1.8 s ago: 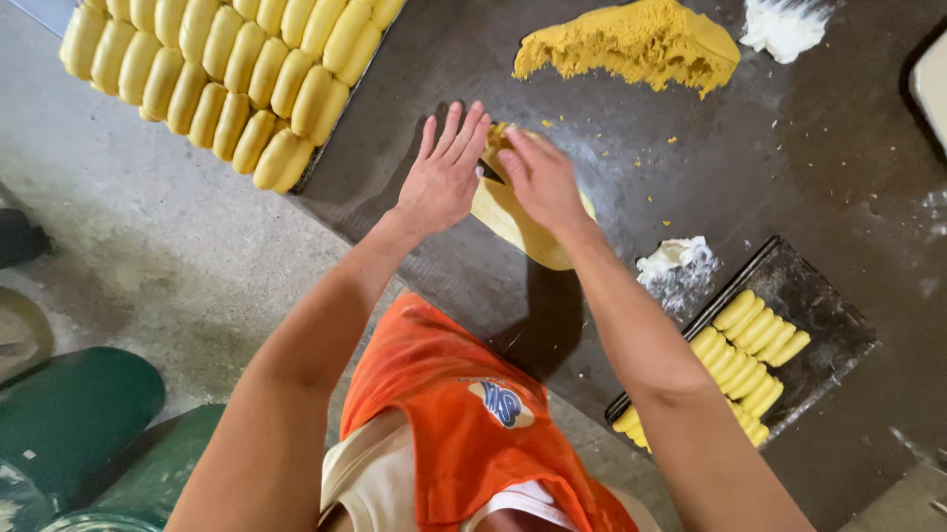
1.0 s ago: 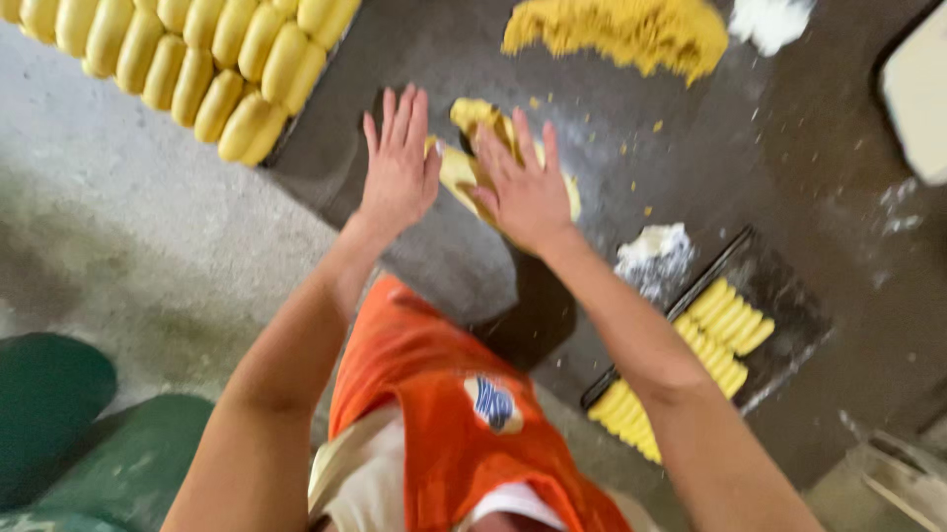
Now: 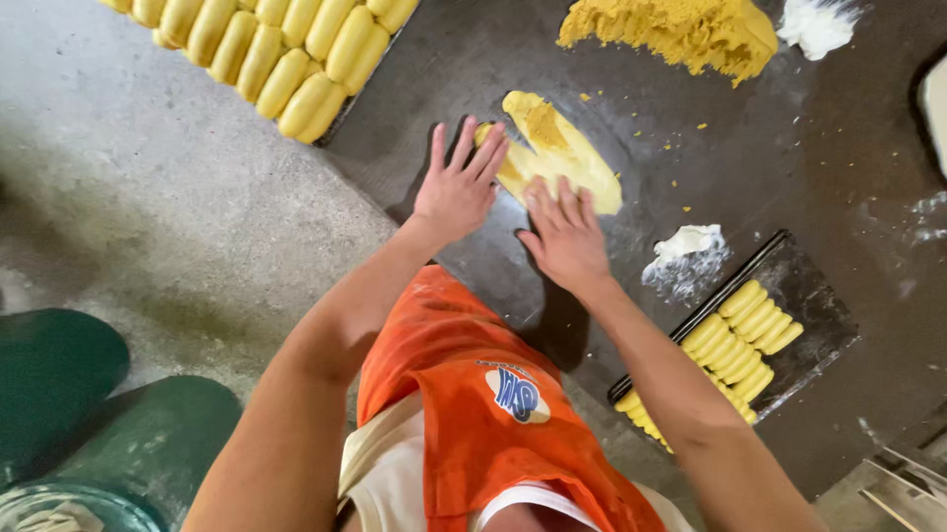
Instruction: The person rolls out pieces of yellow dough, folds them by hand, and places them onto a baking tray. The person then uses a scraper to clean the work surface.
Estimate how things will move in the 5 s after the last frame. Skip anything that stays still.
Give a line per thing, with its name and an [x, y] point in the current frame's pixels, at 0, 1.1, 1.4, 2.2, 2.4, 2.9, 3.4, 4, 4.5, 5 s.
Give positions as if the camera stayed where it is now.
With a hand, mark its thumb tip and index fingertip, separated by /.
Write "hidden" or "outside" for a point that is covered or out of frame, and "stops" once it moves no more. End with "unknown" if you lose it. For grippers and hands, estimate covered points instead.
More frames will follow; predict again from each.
yellow dough piece: [518, 174] [572, 239] [566, 235] [325, 84] [420, 111] [521, 63] [655, 238] [722, 381] [686, 374] [686, 374]
yellow dough piece: [565, 149] [565, 149] [565, 149] [565, 149] [565, 149] [565, 149] [565, 149] [507, 163] [481, 154] [484, 144]
left hand: [491, 196]/[502, 143] [589, 263]/[578, 215] [558, 224]/[538, 180] [340, 83]/[318, 56] [425, 108]/[412, 79] [500, 64]/[490, 15] [611, 230]/[626, 208] [475, 100]/[461, 65] [463, 116]/[433, 59] [462, 108]/[443, 43]
right hand: [517, 235]/[529, 191] [598, 386]/[630, 350] [636, 386]/[674, 357] [618, 360]/[637, 343] [594, 334]/[615, 314] [595, 396]/[615, 384] [673, 383]/[680, 357] [711, 378]/[748, 371] [634, 345]/[674, 313] [623, 373]/[659, 346]

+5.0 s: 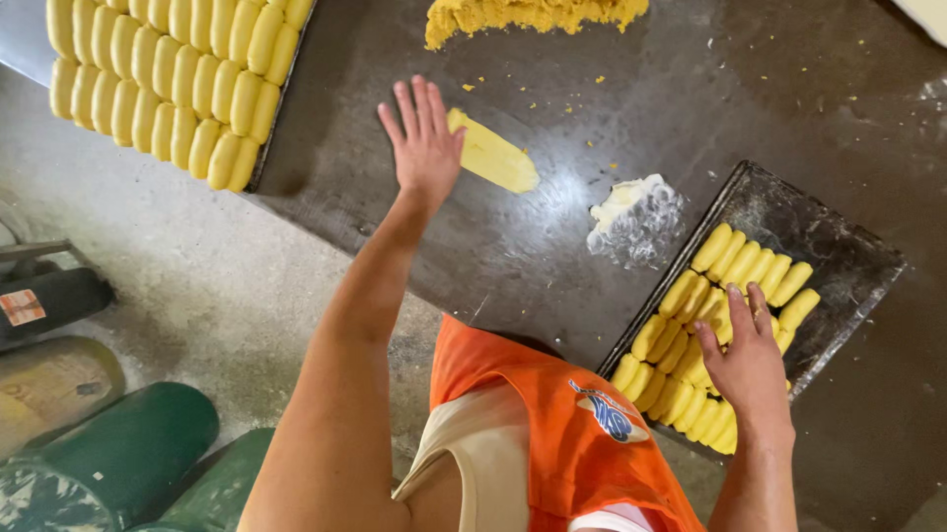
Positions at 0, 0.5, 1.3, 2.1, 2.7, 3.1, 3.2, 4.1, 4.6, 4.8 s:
yellow dough piece: [490, 152] [505, 155] [639, 254] [725, 371] [877, 447] [807, 337] [787, 329] [884, 354] [876, 357] [876, 357]
left hand: [467, 132]/[434, 87] [505, 150]/[481, 106] [617, 267]/[626, 219] [554, 332]/[574, 290] [540, 334]/[568, 301] [571, 330]/[585, 295] [582, 333]/[589, 295] [625, 371]/[633, 325] [666, 408]/[690, 367] [643, 391]/[670, 348]
right hand: [699, 323]/[731, 285] [697, 331]/[729, 293] [667, 326]/[687, 287] [764, 364]/[751, 352] [882, 439]/[894, 430] [849, 353]/[855, 350] [812, 340]/[817, 339] [796, 353]/[851, 343] [742, 381]/[752, 349] [698, 350]/[742, 324]

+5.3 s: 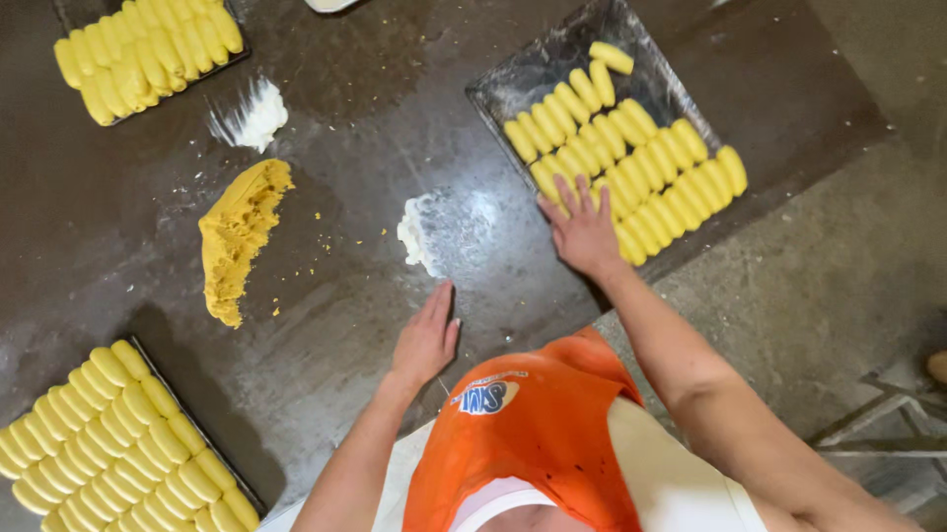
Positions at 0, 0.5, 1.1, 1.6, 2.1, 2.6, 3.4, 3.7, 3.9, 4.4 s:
partly filled black baking tray: [607, 136] [683, 121] [614, 213] stops
left hand: [457, 323]/[445, 282] [469, 330]/[451, 298] [526, 501]/[510, 492] outside outside outside outside outside outside outside
right hand: [556, 231]/[542, 199] [624, 145]/[642, 106] [423, 345]/[389, 320] outside outside outside outside outside outside outside

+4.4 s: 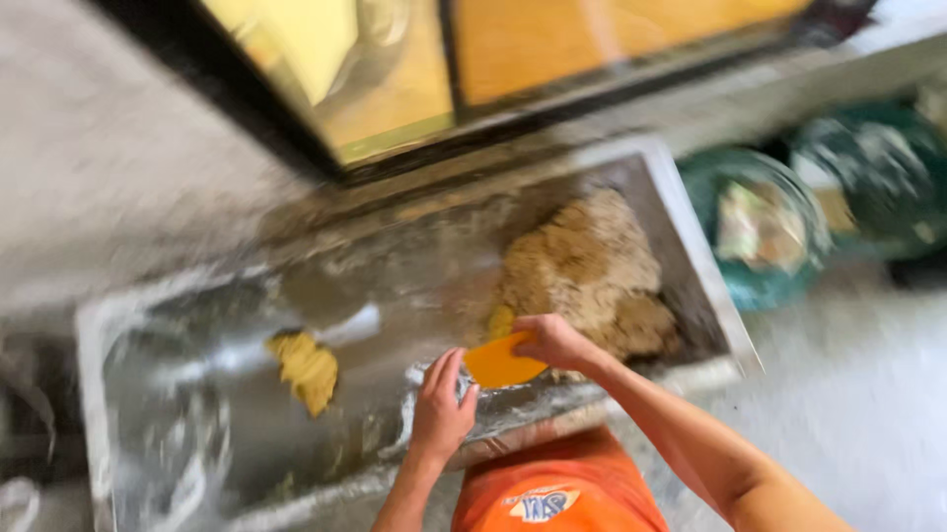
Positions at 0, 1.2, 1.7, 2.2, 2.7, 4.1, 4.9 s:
yellow plastic scraper: [503, 361] outside outside hidden hidden hidden hidden
left hand: [475, 388]/[458, 351] outside outside outside outside outside outside
right hand: [517, 349]/[516, 334] outside outside outside unknown

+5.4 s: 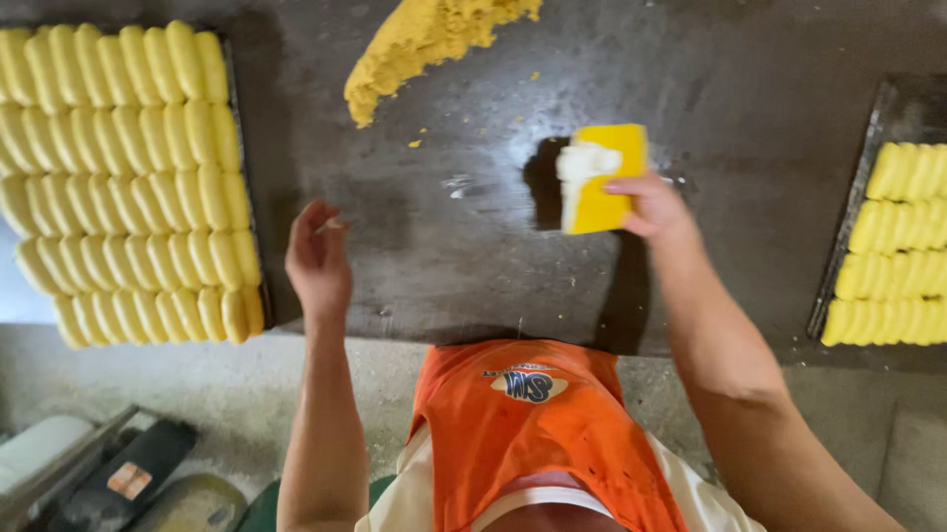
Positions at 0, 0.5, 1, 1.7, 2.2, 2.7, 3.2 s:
yellow plastic scraper: [604, 177] [618, 178] [463, 182] [731, 136] [666, 116] [377, 192] [589, 153]
white lump of shortening: [583, 166] [594, 166] [444, 177] [712, 116] [647, 108] [347, 181] [601, 146]
left hand: [335, 223]/[321, 203] [396, 203]/[379, 175] [321, 240]/[300, 218] [422, 241]/[410, 216] [417, 228]/[400, 198] [190, 311]/[148, 283] [388, 88]/[380, 42]
right hand: [607, 190]/[588, 153] [613, 187]/[615, 169] [481, 189]/[443, 159] [730, 143]/[730, 126] [669, 122]/[675, 107] [392, 191]/[363, 172] [606, 151]/[590, 137]

